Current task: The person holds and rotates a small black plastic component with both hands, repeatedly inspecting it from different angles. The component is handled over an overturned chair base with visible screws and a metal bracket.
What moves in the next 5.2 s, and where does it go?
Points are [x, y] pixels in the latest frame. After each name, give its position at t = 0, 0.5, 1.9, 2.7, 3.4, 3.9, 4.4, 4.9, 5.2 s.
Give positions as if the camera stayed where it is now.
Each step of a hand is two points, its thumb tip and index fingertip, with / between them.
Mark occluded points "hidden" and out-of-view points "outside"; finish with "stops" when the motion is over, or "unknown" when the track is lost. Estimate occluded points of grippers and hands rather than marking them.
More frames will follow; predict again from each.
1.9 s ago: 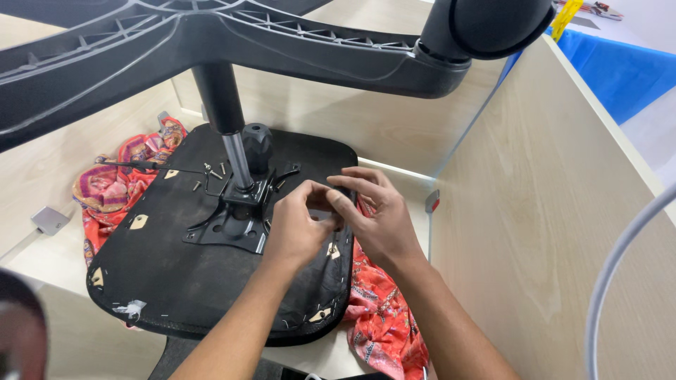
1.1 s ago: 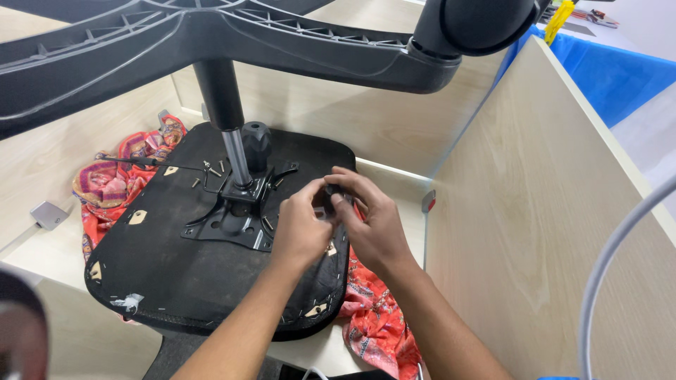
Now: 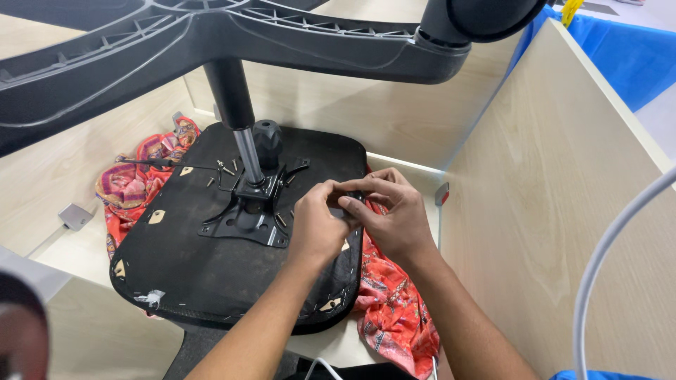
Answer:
left hand: [359, 214]/[349, 192] [353, 212]/[343, 191] [344, 211]/[338, 195] [354, 205]/[346, 184] [355, 208]/[348, 188] [359, 196]/[350, 175] [358, 199]/[353, 171] [353, 202]/[352, 178] [347, 210]/[338, 196]
right hand: [347, 202]/[346, 183] [342, 203]/[342, 179] [342, 200]/[340, 181] [345, 194]/[341, 174] [347, 194]/[346, 175] [348, 191]/[350, 168] [346, 190]/[346, 170] [344, 190]/[345, 169] [339, 205]/[339, 182]

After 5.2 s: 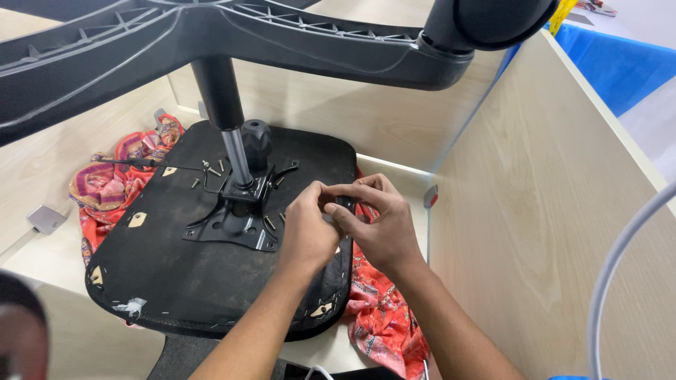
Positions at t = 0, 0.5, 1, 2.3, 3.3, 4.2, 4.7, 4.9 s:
small black plastic knob-like component: [341, 203] [340, 202] [339, 199] [340, 195] [337, 196] [339, 191] [343, 188] [341, 196]
left hand: [342, 214]/[333, 200] [344, 216]/[332, 203] [349, 217]/[337, 194] [348, 209]/[331, 194] [347, 210]/[335, 179] [351, 197]/[346, 174] [347, 200]/[343, 172] [342, 210]/[330, 195]
right hand: [334, 210]/[334, 185] [335, 209]/[332, 187] [339, 202]/[335, 182] [334, 202]/[336, 177] [332, 201]/[334, 178] [339, 192]/[336, 173] [347, 192]/[340, 171] [335, 199]/[334, 179]

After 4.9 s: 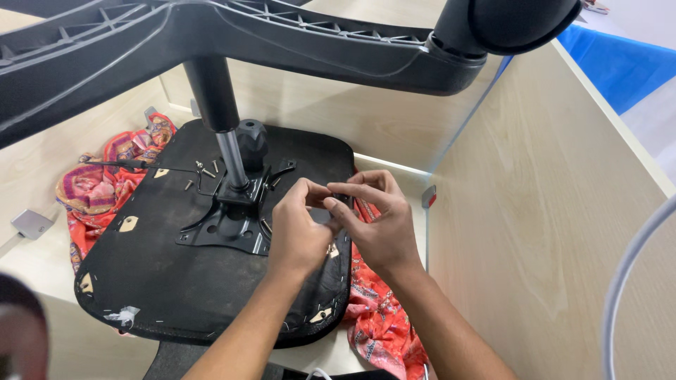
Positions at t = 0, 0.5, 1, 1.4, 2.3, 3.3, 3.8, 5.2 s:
left hand: [340, 213]/[327, 198] [344, 218]/[333, 199] [350, 213]/[341, 178] [349, 214]/[335, 190] [351, 210]/[338, 183] [348, 213]/[336, 191] [342, 219]/[328, 198] [357, 209]/[342, 191]
right hand: [333, 203]/[332, 182] [334, 203]/[334, 182] [336, 198]/[334, 179] [336, 204]/[339, 185] [340, 199]/[346, 176] [341, 201]/[344, 183] [335, 210]/[335, 192] [348, 195]/[344, 175]

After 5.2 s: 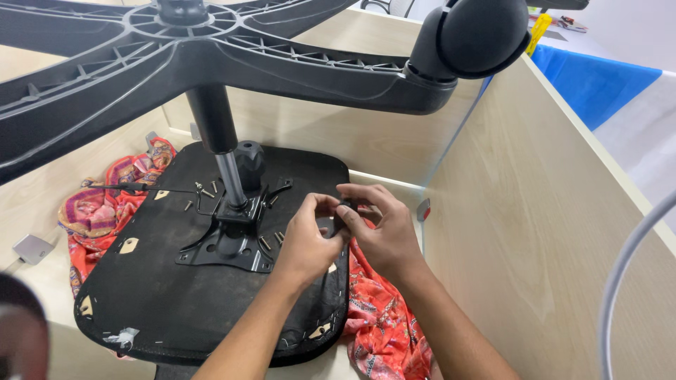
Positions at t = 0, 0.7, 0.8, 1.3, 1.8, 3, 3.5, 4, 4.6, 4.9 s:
left hand: [351, 222]/[336, 205] [348, 220]/[347, 193] [348, 222]/[340, 202] [344, 222]/[339, 199] [346, 223]/[337, 198] [346, 223]/[341, 195] [347, 219]/[346, 192] [346, 216]/[343, 188] [347, 222]/[336, 203] [342, 228]/[331, 208]

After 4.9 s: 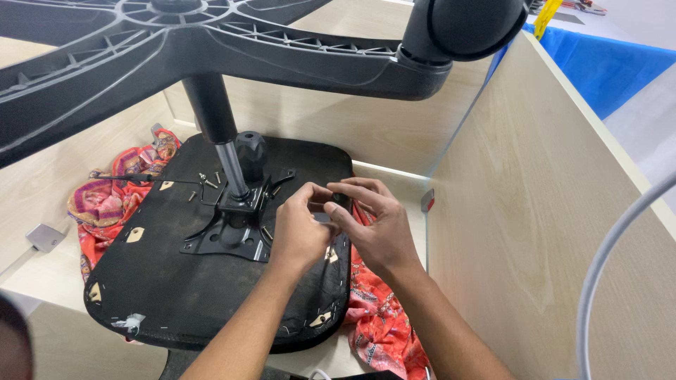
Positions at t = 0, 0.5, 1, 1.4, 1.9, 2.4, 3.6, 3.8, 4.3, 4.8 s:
left hand: [341, 220]/[331, 200] [345, 220]/[329, 202] [347, 216]/[341, 197] [347, 218]/[334, 200] [348, 217]/[331, 196] [346, 219]/[333, 192] [340, 227]/[324, 211] [346, 218]/[347, 191] [345, 213]/[343, 187] [345, 217]/[339, 195]

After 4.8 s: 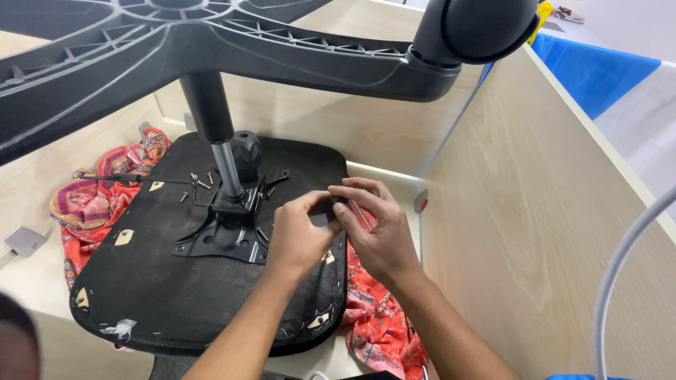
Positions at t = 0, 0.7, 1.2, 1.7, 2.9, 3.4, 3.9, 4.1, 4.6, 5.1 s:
left hand: [345, 219]/[338, 197] [346, 215]/[336, 188] [345, 217]/[342, 191] [346, 211]/[339, 184] [343, 216]/[334, 187] [343, 213]/[339, 185] [344, 216]/[349, 195] [342, 227]/[336, 204] [335, 228]/[324, 211] [342, 226]/[325, 214]
right hand: [338, 207]/[334, 187] [333, 209]/[330, 190] [336, 207]/[331, 188] [341, 207]/[331, 184] [330, 208]/[329, 186] [330, 209]/[329, 186] [334, 208]/[332, 186] [332, 210]/[329, 192] [326, 217]/[326, 198] [327, 212]/[325, 194]

